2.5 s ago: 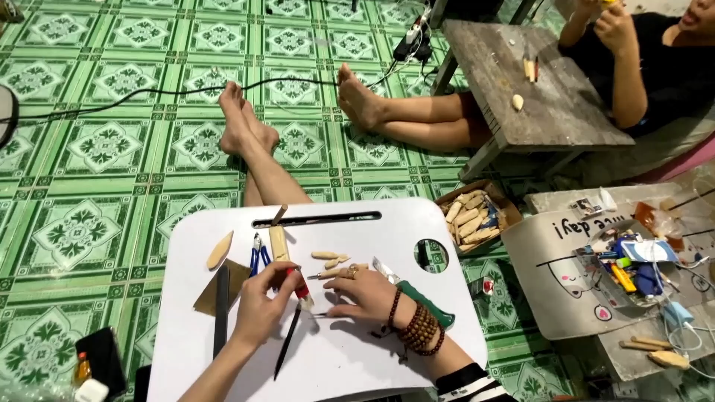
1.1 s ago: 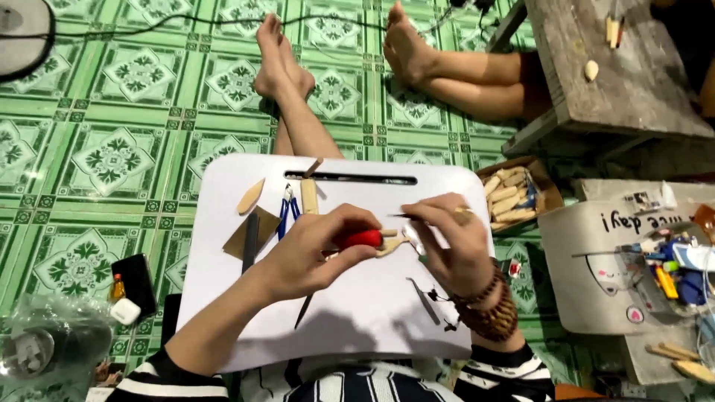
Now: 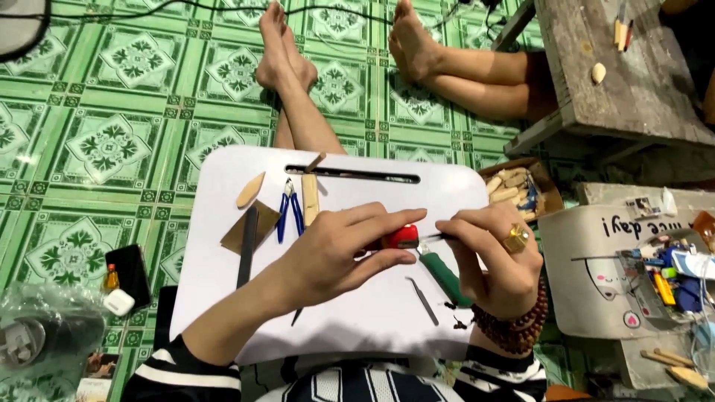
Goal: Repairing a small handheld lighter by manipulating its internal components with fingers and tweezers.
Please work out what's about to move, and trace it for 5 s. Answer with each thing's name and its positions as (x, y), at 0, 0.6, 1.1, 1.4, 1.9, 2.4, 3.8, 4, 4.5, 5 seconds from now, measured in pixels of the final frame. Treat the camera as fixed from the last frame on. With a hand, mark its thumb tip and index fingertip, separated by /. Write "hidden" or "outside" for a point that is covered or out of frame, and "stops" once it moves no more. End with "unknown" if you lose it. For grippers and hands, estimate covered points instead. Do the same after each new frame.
red lighter: (399, 237) (398, 235) (399, 232) (398, 232) (391, 238) (398, 211) (389, 213) (400, 220) (396, 211) (402, 213)
black straight tweezers: (441, 236) (435, 239) (437, 237) (435, 239) (431, 242) (449, 232) (431, 239) (439, 244) (450, 247) (449, 247)
left hand: (412, 257)/(427, 213) (412, 254)/(427, 213) (410, 255)/(426, 212) (408, 254)/(424, 214) (405, 258)/(412, 226) (388, 226)/(414, 196) (405, 238)/(412, 186) (403, 234)/(416, 194) (396, 233)/(410, 186) (403, 233)/(416, 181)
right hand: (448, 224)/(437, 223) (443, 231)/(431, 225) (436, 239)/(431, 231) (431, 243)/(429, 233) (426, 245)/(424, 232) (431, 240)/(431, 210) (419, 241)/(411, 215) (420, 239)/(414, 214) (432, 247)/(430, 222) (436, 247)/(427, 225)

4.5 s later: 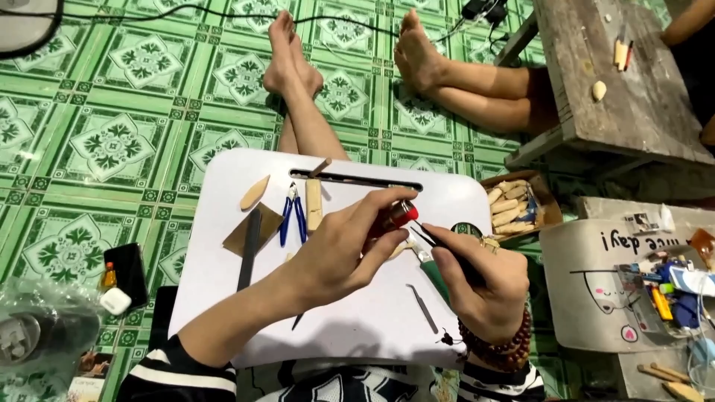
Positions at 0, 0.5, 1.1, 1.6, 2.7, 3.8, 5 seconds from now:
red lighter: (398, 216) (404, 218) (395, 226) (395, 222) (401, 204) (392, 231) (398, 229)
black straight tweezers: (449, 252) (449, 253) (450, 251) (454, 251) (441, 241) (439, 239) (443, 251)
left hand: (398, 237)/(412, 192) (404, 237)/(419, 187) (404, 241)/(420, 198) (406, 235)/(417, 196) (393, 227)/(410, 177) (406, 245)/(418, 199) (401, 244)/(419, 193)
right hand: (432, 252)/(431, 228) (435, 252)/(427, 230) (432, 257)/(421, 232) (435, 254)/(429, 227) (422, 238)/(428, 218) (434, 235)/(431, 224) (434, 248)/(434, 229)

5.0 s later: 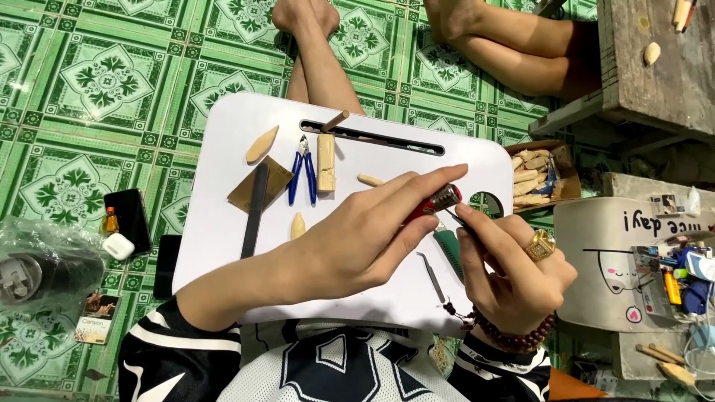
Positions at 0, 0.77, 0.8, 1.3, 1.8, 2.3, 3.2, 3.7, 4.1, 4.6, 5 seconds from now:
red lighter: (429, 205) (428, 206) (429, 206) (432, 213) (423, 220) (424, 232) (435, 245) (436, 246) (437, 248) (436, 240) (429, 226)
black straight tweezers: (473, 232) (484, 242) (484, 242) (486, 247) (494, 252) (482, 234) (482, 249) (481, 249) (477, 247) (484, 243) (492, 242)
left hand: (430, 224)/(461, 166) (429, 224)/(459, 172) (430, 225)/(458, 171) (436, 226)/(463, 159) (441, 239)/(449, 212) (438, 259)/(461, 220) (434, 259)/(451, 237) (434, 260)/(451, 235) (434, 263)/(450, 232) (433, 258)/(443, 226) (430, 244)/(443, 215)
right hand: (461, 228)/(466, 207) (461, 233)/(465, 212) (460, 233)/(465, 212) (456, 237)/(464, 220) (469, 241)/(473, 221) (479, 239)/(475, 216) (471, 247)/(479, 235) (477, 247)/(479, 234) (465, 246)/(471, 236) (457, 250)/(460, 236) (467, 236)/(477, 222)

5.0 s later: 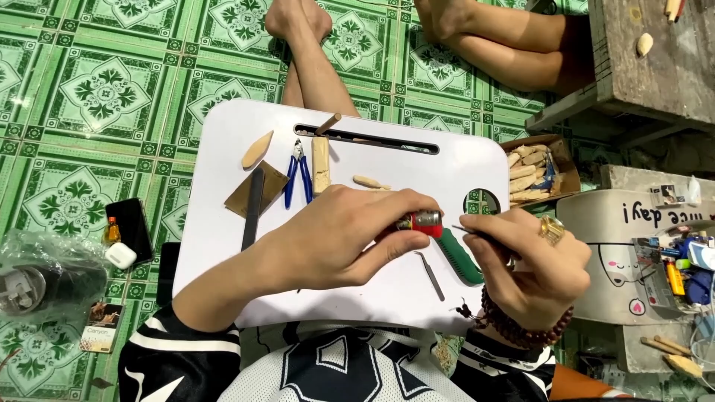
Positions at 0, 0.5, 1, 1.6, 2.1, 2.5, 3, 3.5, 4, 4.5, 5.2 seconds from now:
red lighter: (418, 223) (415, 221) (414, 218) (417, 210) (418, 214) (423, 210) (418, 206) (418, 206) (430, 212) (422, 217) (402, 213)
black straight tweezers: (483, 237) (481, 245) (477, 250) (470, 238) (452, 219) (473, 210) (450, 231) (444, 236) (453, 247) (442, 250) (435, 227)
left hand: (420, 241)/(432, 212) (424, 237)/(434, 208) (425, 231)/(429, 201) (425, 220)/(426, 182) (423, 227)/(432, 189) (426, 227)/(439, 197) (413, 221)/(430, 172) (397, 205)/(422, 186) (414, 219)/(434, 190) (404, 220)/(427, 201) (396, 229)/(408, 207)
right hand: (458, 232)/(467, 218) (450, 239)/(459, 224) (455, 239)/(457, 225) (444, 229)/(450, 216) (464, 230)/(446, 230) (462, 223)/(461, 212) (409, 228)/(429, 193) (416, 209)/(419, 198) (420, 215)/(432, 199) (418, 217)/(423, 204) (404, 235)/(405, 210)

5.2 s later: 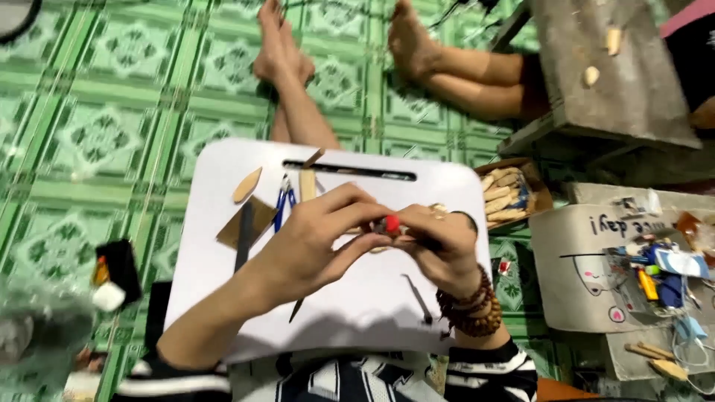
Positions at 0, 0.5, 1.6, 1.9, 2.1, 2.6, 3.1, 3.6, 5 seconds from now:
red lighter: (385, 226) (375, 245) (371, 273) (383, 314) (383, 314) (383, 314) (380, 299) (382, 292) (375, 274)
black straight tweezers: (416, 237) (409, 261) (400, 271) (412, 268) (400, 279) (422, 267) (403, 299) (406, 296) (421, 267)
metal lighter hood: hidden hidden hidden hidden (332, 291) (340, 280) (348, 270) (355, 261) (355, 261)
red lighter button: hidden hidden (347, 259) (347, 259) (327, 250) (331, 253) (334, 255) (336, 256) hidden
left hand: (378, 240)/(388, 219) (378, 254)/(385, 237) (376, 260)/(374, 240) (339, 262)/(339, 246) (345, 288)/(342, 275) (353, 274)/(347, 264) (361, 255)/(363, 245) (377, 290)/(379, 268) (377, 276)/(378, 264)
right hand: (388, 246)/(387, 222) (383, 256)/(377, 242) (380, 268)/(380, 251) (402, 264)/(395, 255) (392, 270)/(387, 262) (413, 260)/(408, 254) (387, 303)/(380, 286) (384, 304)/(379, 292) (396, 285)/(401, 280)

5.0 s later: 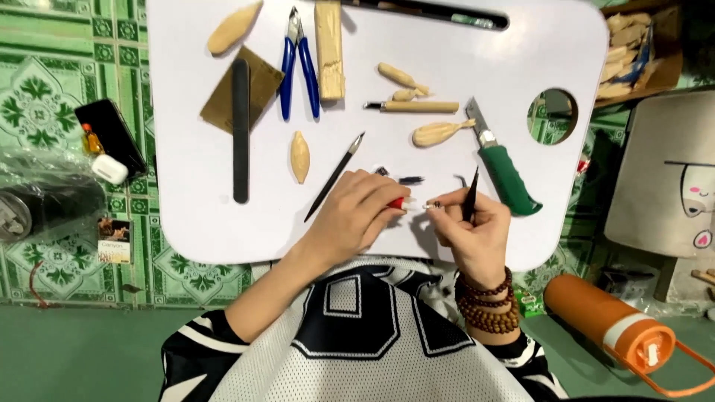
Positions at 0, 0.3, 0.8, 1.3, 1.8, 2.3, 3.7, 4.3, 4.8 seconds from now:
red lighter: (402, 203) (370, 183) (376, 197) (380, 203) (380, 205) (386, 211) (399, 204) (387, 185) (400, 179)
black straight tweezers: (470, 195) (465, 187) (447, 192) (436, 212) (414, 161) (402, 161) (402, 161) (402, 161) hidden
small lighter nozzle piece: (430, 205) (432, 181) (412, 183) (408, 183) (408, 183) (408, 183) hidden hidden hidden
left hand: (405, 211)/(409, 191) (377, 190)/(383, 169) (379, 200)/(386, 180) (385, 206)/(389, 187) (387, 208)/(390, 182) (382, 208)/(394, 188) (379, 214)/(393, 190) (367, 194)/(391, 172) (381, 188)/(403, 167)
right hand: (429, 213)/(437, 207) (427, 189)/(433, 184) (424, 189)/(423, 181) (423, 211)/(426, 208) (424, 178)/(436, 158) (394, 217)/(398, 205) (423, 201)/(404, 198) (422, 174)/(411, 179) (439, 181)/(432, 168)

